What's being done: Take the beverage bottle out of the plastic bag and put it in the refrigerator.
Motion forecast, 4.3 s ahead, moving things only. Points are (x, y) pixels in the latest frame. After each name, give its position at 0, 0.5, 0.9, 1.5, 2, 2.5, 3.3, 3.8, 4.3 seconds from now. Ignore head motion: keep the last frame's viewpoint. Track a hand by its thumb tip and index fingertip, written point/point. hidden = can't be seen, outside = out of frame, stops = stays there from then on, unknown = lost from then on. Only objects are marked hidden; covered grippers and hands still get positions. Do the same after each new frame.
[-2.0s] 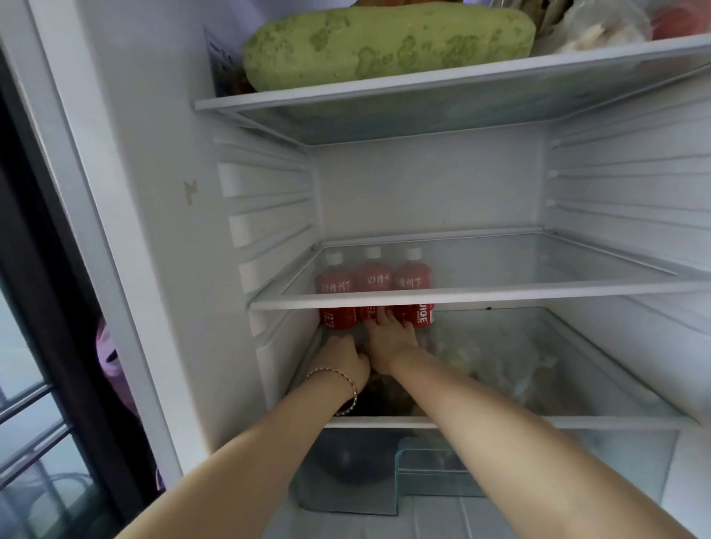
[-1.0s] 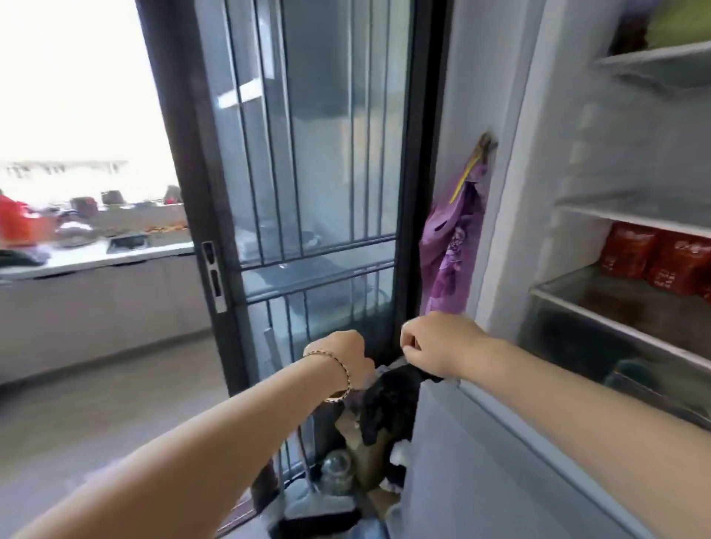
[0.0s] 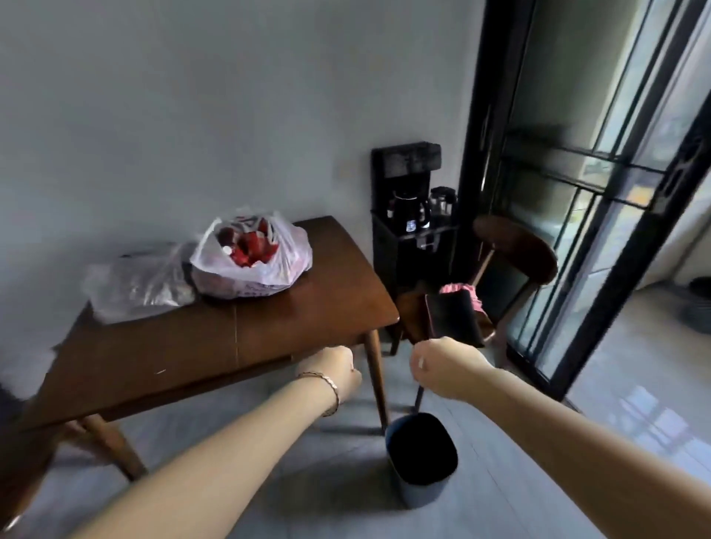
red juice bottle: hidden (236, 254) (236, 254) (233, 248) (230, 239) (234, 247) (200, 267) (203, 260) (219, 235)
red juice bottle: hidden (254, 241) (254, 241) (248, 239) (254, 244) (260, 236) (221, 247) (226, 240) (252, 215)
red juice bottle: hidden hidden hidden hidden (253, 229) (260, 239) (270, 254) (246, 232) (271, 211)
left hand: (350, 366)/(352, 368) (261, 275)/(265, 281) (233, 250)/(235, 251) (222, 243)/(228, 243) (226, 239)/(220, 234) (245, 228)/(234, 223) (218, 237)/(210, 245) (225, 230)/(215, 237) (252, 205)/(243, 206)
right hand: (412, 361)/(415, 371) (295, 271)/(294, 278) (264, 248)/(263, 255) (246, 239)/(243, 231) (241, 234)/(253, 227) (260, 216)/(265, 219) (241, 265)/(253, 262) (239, 227)/(247, 227) (264, 205)/(273, 203)

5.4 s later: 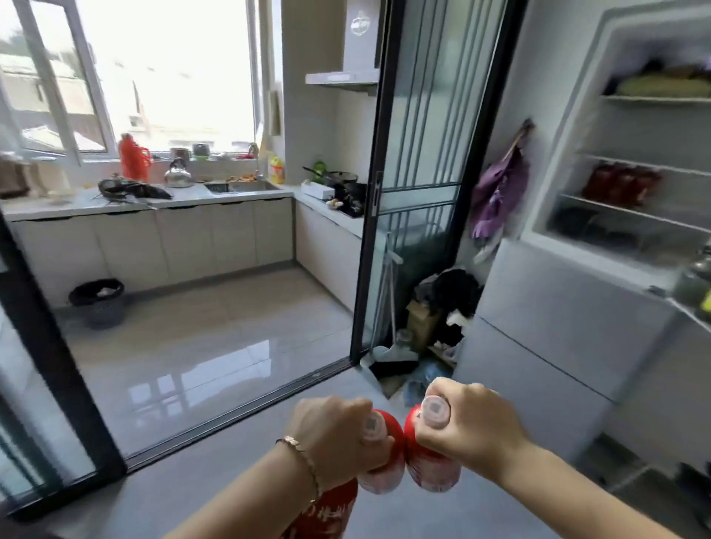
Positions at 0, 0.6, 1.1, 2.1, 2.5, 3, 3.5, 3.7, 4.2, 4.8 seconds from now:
red juice bottle: (324, 511) (468, 271) (534, 215) (589, 193) (587, 196) (594, 193) (600, 184) (602, 186) (605, 180) (600, 185)
red juice bottle: (380, 451) (507, 255) (569, 198) (620, 176) (622, 176) (625, 177) (631, 186) (633, 187) (686, 193) (686, 190)
red juice bottle: (432, 447) (536, 263) (591, 212) (653, 194) (665, 191) (661, 179) stops
left hand: (401, 441)/(367, 412) (519, 251)/(501, 244) (579, 194)/(561, 192) (627, 175)/(616, 172) (626, 178)/(615, 176) (633, 176)/(623, 171) (625, 164)/(610, 168) (619, 162)/(608, 167) (620, 170)/(613, 161) (610, 184)/(601, 170)
right hand: (411, 420)/(432, 411) (531, 250)/(543, 251) (592, 201)/(600, 204) (647, 182)/(678, 183) (655, 200)/(667, 202) (609, 196)/(623, 172) (615, 191)/(640, 178) (617, 193)/(643, 180) (672, 193)/(700, 199) (641, 208)/(648, 210)

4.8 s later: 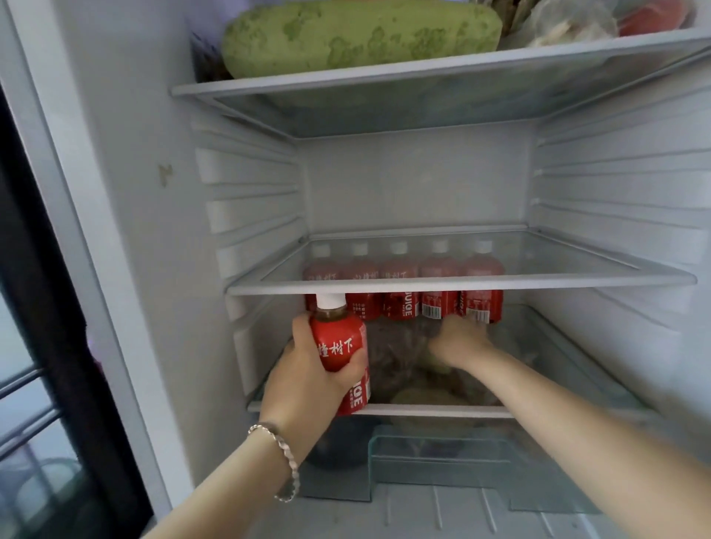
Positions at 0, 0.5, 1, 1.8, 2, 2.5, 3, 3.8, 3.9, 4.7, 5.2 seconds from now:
red juice bottle: (339, 356) (318, 305) (314, 292) hidden hidden hidden hidden hidden hidden hidden hidden
left hand: (363, 347)/(317, 306) (334, 305)/(315, 307) (331, 335)/(310, 298) unknown
right hand: (427, 342)/(433, 334) (409, 356)/(405, 363) (407, 359)/(405, 365) unknown

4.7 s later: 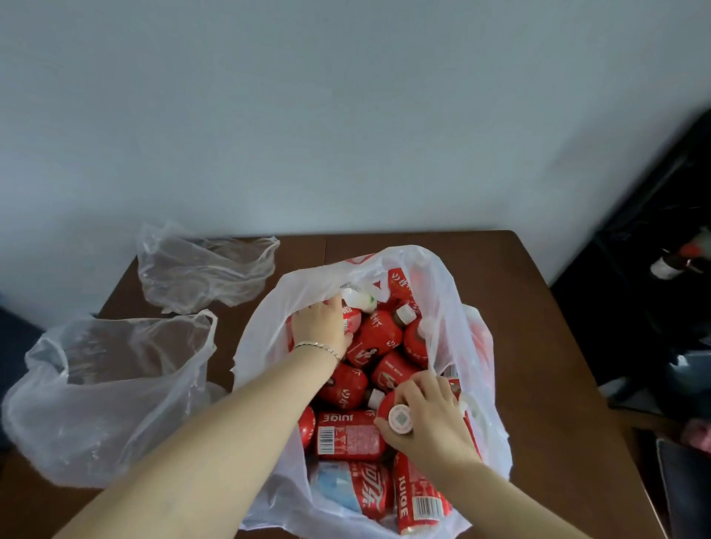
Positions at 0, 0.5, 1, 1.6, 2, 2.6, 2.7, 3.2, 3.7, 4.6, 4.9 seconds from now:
red juice bottle: (400, 411) (398, 423) (369, 496) (365, 507) (402, 517) (428, 527) (429, 533) outside hidden hidden hidden
red juice bottle: (339, 320) (335, 397) (320, 442) (312, 462) (353, 442) (385, 426) (387, 429) (398, 427) outside hidden hidden
red juice bottle: hidden (301, 355) (301, 355) (301, 355) (301, 355) (308, 342) (321, 364) (309, 485) outside hidden hidden
left hand: (351, 332)/(336, 286) (331, 375)/(318, 368) (285, 413)/(286, 435) (285, 424)/(290, 450) (312, 402)/(312, 393) (313, 380)/(324, 352) (307, 379)/(318, 362) (315, 435)/(326, 442) outside unknown
right hand: (372, 417)/(391, 403) (389, 408)/(393, 407) (349, 462)/(369, 382) (341, 452)/(355, 415) (374, 443)/(391, 404) (385, 423)/(408, 400) (381, 430)/(404, 406) (397, 429)/(427, 393) outside unknown

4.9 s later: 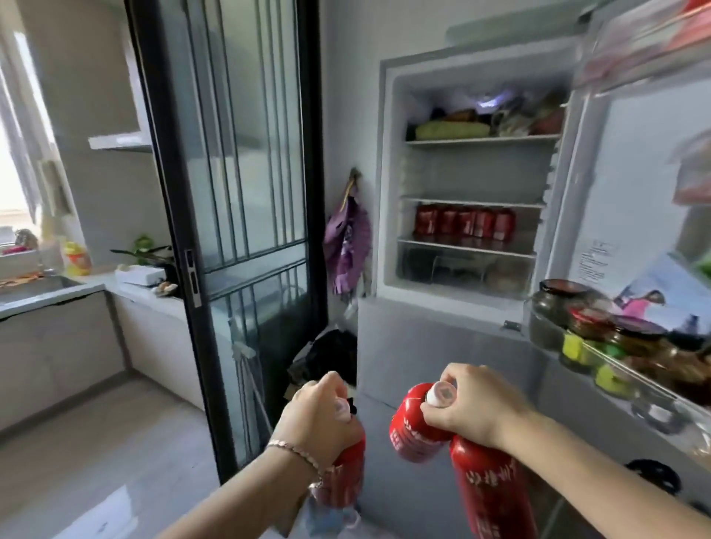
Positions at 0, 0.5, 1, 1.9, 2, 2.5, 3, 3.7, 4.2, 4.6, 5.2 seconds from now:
red juice bottle: (491, 487) (454, 280) (465, 234) (463, 238) (463, 237) (469, 238) (469, 230) (475, 221) (483, 221) (478, 218) (472, 214)
red juice bottle: (421, 422) (428, 254) (448, 216) (449, 219) (449, 218) (451, 225) (451, 221) (456, 219) stops
red juice bottle: (339, 461) (395, 272) (424, 224) (435, 216) stops
left hand: (349, 416)/(345, 403) (404, 253)/(401, 247) (434, 210)/(427, 206) (443, 221)/(437, 206) (452, 228)/(450, 209) (462, 223)/(459, 210) (459, 232)/(449, 210) (458, 231)/(456, 209) (453, 231)/(457, 221) (449, 234)/(452, 226) (436, 228)/(437, 234)
right hand: (418, 404)/(439, 393) (430, 243)/(446, 249) (450, 213)/(462, 212) (452, 209)/(462, 215) (452, 209)/(461, 213) (469, 205)/(475, 204) (474, 203)/(479, 204) (457, 228)/(493, 212) (472, 239)/(499, 224) (453, 234)/(459, 231) (446, 235)/(445, 239)

